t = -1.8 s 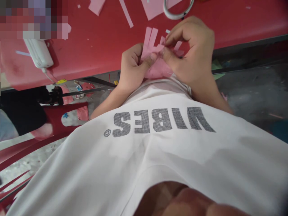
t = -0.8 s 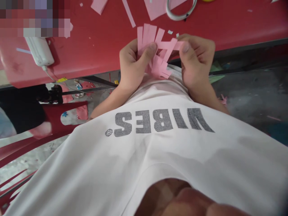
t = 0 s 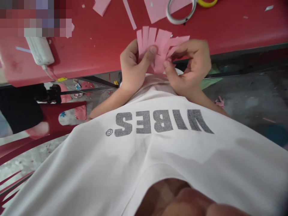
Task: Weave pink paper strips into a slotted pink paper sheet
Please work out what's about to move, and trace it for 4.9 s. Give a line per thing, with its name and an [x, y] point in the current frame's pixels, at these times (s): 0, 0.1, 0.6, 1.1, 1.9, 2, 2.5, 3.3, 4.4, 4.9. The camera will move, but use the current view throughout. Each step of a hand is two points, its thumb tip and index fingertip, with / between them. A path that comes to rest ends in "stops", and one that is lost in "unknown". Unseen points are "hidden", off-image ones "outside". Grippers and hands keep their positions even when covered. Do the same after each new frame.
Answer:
slotted pink paper sheet with strips: [158, 53] [160, 54] [160, 51] [164, 60] [159, 58] [159, 58] [160, 59] [156, 58] stops
left hand: [156, 49]/[153, 50] [158, 53]/[154, 48] [163, 56]/[158, 43] [162, 58]/[158, 53] [155, 55]/[147, 32] [156, 53]/[146, 34] [158, 58]/[148, 37] [150, 67]/[141, 36] [155, 69]/[147, 46] [155, 66]/[149, 45]
right hand: [165, 67]/[174, 53] [166, 63]/[179, 46] [169, 61]/[187, 30] [185, 49]/[183, 33] [168, 61]/[170, 54] [168, 66]/[169, 56] [169, 67]/[174, 30] [167, 60]/[168, 45] [162, 56]/[177, 29] unknown

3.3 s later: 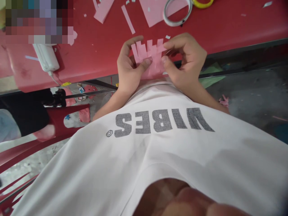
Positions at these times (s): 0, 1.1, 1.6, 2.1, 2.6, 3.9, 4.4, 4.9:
left hand: [148, 69]/[139, 39] [154, 70]/[145, 49] [154, 68]/[148, 48] [151, 70]/[145, 47] [155, 65]/[150, 51] [153, 62]/[151, 54] [153, 64]/[153, 56] [154, 65]/[151, 59]
right hand: [164, 61]/[165, 47] [160, 58]/[173, 31] unknown

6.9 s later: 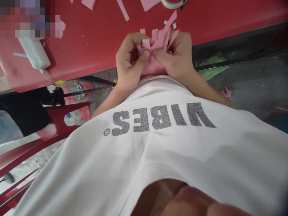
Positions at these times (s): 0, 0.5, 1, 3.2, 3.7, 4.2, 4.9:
slotted pink paper sheet with strips: [154, 54] [154, 54] [154, 54] [150, 11] hidden hidden hidden
left hand: [146, 51]/[150, 45] [145, 47]/[150, 46] [147, 51]/[150, 46] outside unknown

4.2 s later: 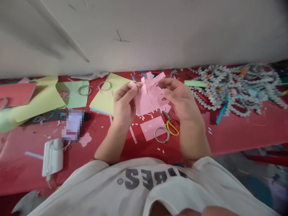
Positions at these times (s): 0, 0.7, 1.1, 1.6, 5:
slotted pink paper sheet with strips: [149, 96] [142, 90] [140, 90] [141, 88] [141, 95]
left hand: [136, 86]/[139, 88] [140, 86]/[139, 84] [133, 86]/[136, 83] [138, 89]/[132, 84] [136, 90]/[138, 87]
right hand: [161, 93]/[159, 83] [146, 86]/[151, 86] [141, 85]/[150, 88] [146, 84]/[149, 87] unknown

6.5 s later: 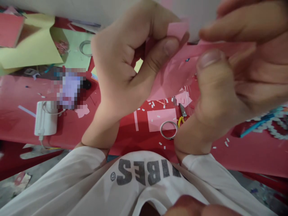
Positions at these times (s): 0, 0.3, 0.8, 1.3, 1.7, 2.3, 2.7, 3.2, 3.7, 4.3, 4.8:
slotted pink paper sheet with strips: [176, 66] [172, 67] [170, 68] [170, 68] [171, 63] [173, 45] [172, 51] [166, 54] [163, 74] [167, 77] [166, 76]
right hand: [188, 52]/[195, 34] [178, 54]/[181, 49] [191, 52]/[185, 60] [187, 52]/[182, 61] [171, 75]/[172, 51] unknown

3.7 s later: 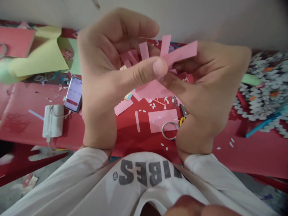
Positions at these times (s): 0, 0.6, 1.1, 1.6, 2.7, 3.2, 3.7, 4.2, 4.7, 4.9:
slotted pink paper sheet with strips: [155, 75] [159, 77] [159, 77] [157, 83] [154, 74] [157, 69] [156, 51] [159, 49] [164, 45] [168, 45]
left hand: [168, 66]/[159, 30] [167, 67]/[159, 62] [162, 77]/[163, 54] [154, 63]/[160, 63] [144, 43]/[151, 37] [152, 49]/[149, 37] [136, 28]/[131, 13] [144, 41]/[136, 19] [159, 31]/[151, 18] [177, 55]/[148, 9]
right hand: [165, 73]/[159, 61] [163, 77]/[165, 79] [165, 78]/[166, 67] [177, 50]/[166, 62] [164, 66]/[167, 50] [173, 62]/[171, 36] [167, 51]/[182, 15] [180, 56]/[199, 6] [185, 53]/outside [182, 54]/outside

